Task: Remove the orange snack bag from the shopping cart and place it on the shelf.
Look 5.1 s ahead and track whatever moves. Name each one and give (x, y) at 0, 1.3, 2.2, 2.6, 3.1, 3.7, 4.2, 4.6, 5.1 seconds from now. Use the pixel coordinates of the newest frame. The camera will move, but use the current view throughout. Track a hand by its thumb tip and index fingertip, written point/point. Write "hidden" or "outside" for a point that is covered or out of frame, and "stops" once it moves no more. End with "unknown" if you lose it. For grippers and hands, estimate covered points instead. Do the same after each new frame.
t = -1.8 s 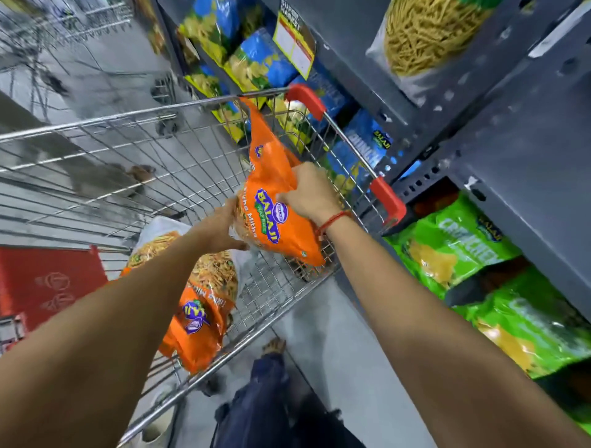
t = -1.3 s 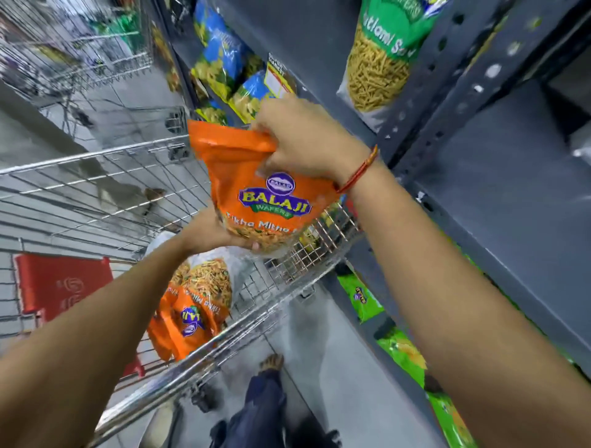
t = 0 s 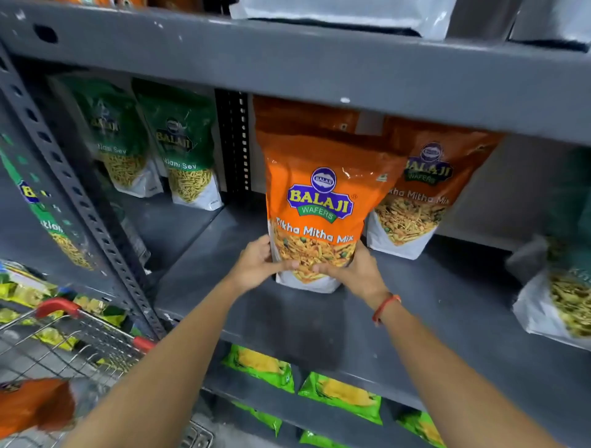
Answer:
orange Balaji Tikha Mitha Mix bag: (319, 211) (316, 197) stops
orange Balaji Tikha Mitha Mix bag: (39, 405) (39, 405) outside outside (169, 260) (438, 231) (446, 226) (477, 219) (477, 219)
left hand: (298, 267)/(291, 242) (41, 372)/(41, 362) outside outside (159, 287)/(145, 266) (452, 240)/(421, 224) (400, 292)/(390, 273) (370, 298)/(359, 274) (26, 388)/(22, 375)
right hand: (311, 268)/(330, 234) (68, 365)/(79, 343) outside outside (185, 378)/(217, 278) (446, 301)/(463, 260) (443, 292)/(458, 257) (437, 300)/(468, 287) (78, 377)/(93, 358)

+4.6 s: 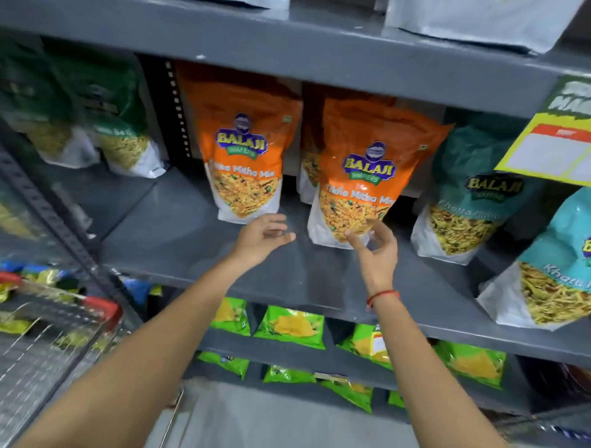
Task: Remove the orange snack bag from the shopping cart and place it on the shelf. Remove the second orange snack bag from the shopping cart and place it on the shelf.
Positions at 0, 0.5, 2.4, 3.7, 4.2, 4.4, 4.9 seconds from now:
orange Balaji Tikha Mitha Mix bag: outside outside outside (145, 197) (256, 190) (260, 191) (255, 194)
left hand: (293, 237)/(286, 220) outside outside (123, 223)/(119, 207) (238, 206)/(232, 176) (253, 265)/(246, 229) (256, 262)/(248, 224)
right hand: (343, 232)/(370, 222) (32, 318)/(44, 303) outside (163, 265)/(180, 231) (273, 207)/(300, 181) (301, 178)/(300, 174) (316, 157)/(322, 150)

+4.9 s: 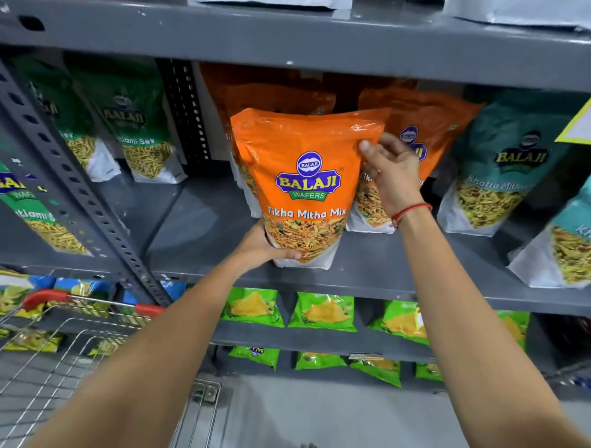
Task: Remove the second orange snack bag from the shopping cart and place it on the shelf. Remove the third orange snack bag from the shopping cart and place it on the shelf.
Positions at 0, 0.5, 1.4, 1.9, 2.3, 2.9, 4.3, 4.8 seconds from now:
orange Balaji Tikha Mitha Mix bag: outside outside outside outside outside outside (345, 226) (447, 193)
left hand: (306, 253)/(286, 219) (177, 294)/(173, 282) outside outside outside outside (328, 260)/(313, 222) (448, 211)/(412, 186)
right hand: (360, 147)/(367, 139) (239, 265)/(250, 255) outside outside outside (37, 396)/(73, 356) (345, 253)/(357, 220) (456, 210)/(469, 179)

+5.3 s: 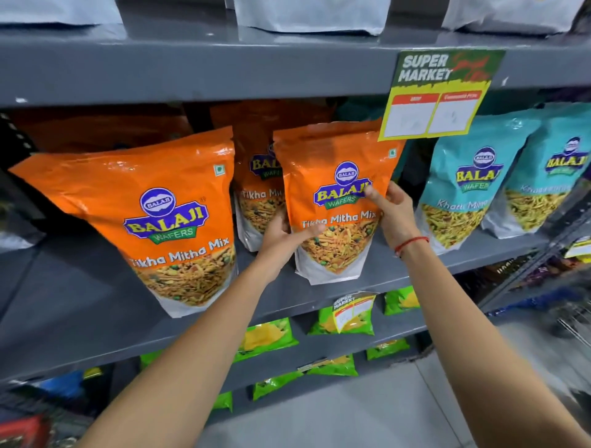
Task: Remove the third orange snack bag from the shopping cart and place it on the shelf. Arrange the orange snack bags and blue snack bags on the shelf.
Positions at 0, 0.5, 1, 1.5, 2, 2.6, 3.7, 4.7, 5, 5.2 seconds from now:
orange Balaji Tikha Mitha Mix bag: (162, 224) (162, 224) (162, 224) (162, 224) (162, 224) (130, 236) (80, 244) stops
left hand: (323, 226)/(306, 207) (164, 320)/(167, 302) (99, 254)/(101, 242) (109, 248)/(113, 248) (97, 262)/(93, 255) (142, 310)/(138, 276) outside (223, 222)/(224, 223) (228, 241)/(224, 235) (285, 266)/(278, 255)
right hand: (362, 188)/(363, 179) (248, 280)/(256, 274) (105, 307)/(121, 275) (105, 289)/(142, 256) (128, 317)/(139, 297) (138, 294)/(176, 259) (152, 288)/(191, 255) (241, 274)/(256, 237) (257, 277)/(258, 259) (320, 272)/(320, 271)

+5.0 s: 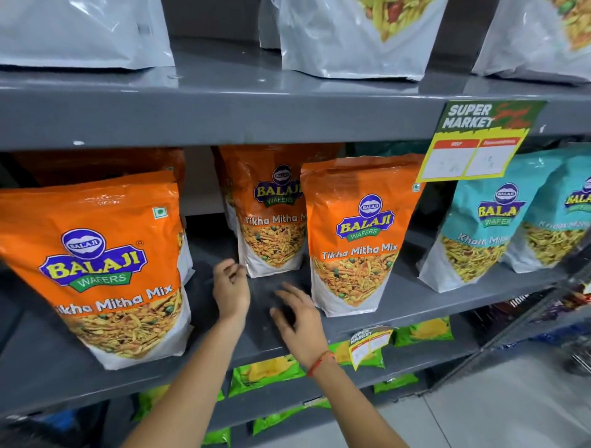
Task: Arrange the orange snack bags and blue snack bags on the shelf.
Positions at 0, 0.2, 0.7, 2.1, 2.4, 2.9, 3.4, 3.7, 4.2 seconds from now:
orange Balaji Tikha Mitha Mix bag: (360, 234) (360, 234) (343, 236) (289, 245) stops
teal Balaji Khatta Mitha Mix bag: (487, 222) (487, 222) (487, 222) (487, 222) (474, 218) (445, 224) (447, 219) stops
left hand: (243, 267)/(238, 261) (302, 297)/(295, 285) (331, 301)/(310, 269) (445, 282)/(423, 263) (448, 270)/(420, 253) (411, 281)/(391, 267) (501, 300)/(502, 286) (527, 263)/(494, 233) (510, 270)/(489, 239)
right hand: (273, 308)/(273, 288) (340, 306)/(339, 304) (343, 294)/(366, 263) (483, 261)/(500, 251) (475, 258)/(483, 245) (449, 273)/(458, 259) (551, 271)/(556, 272) (578, 239)/(583, 244) (564, 246)/(556, 246)

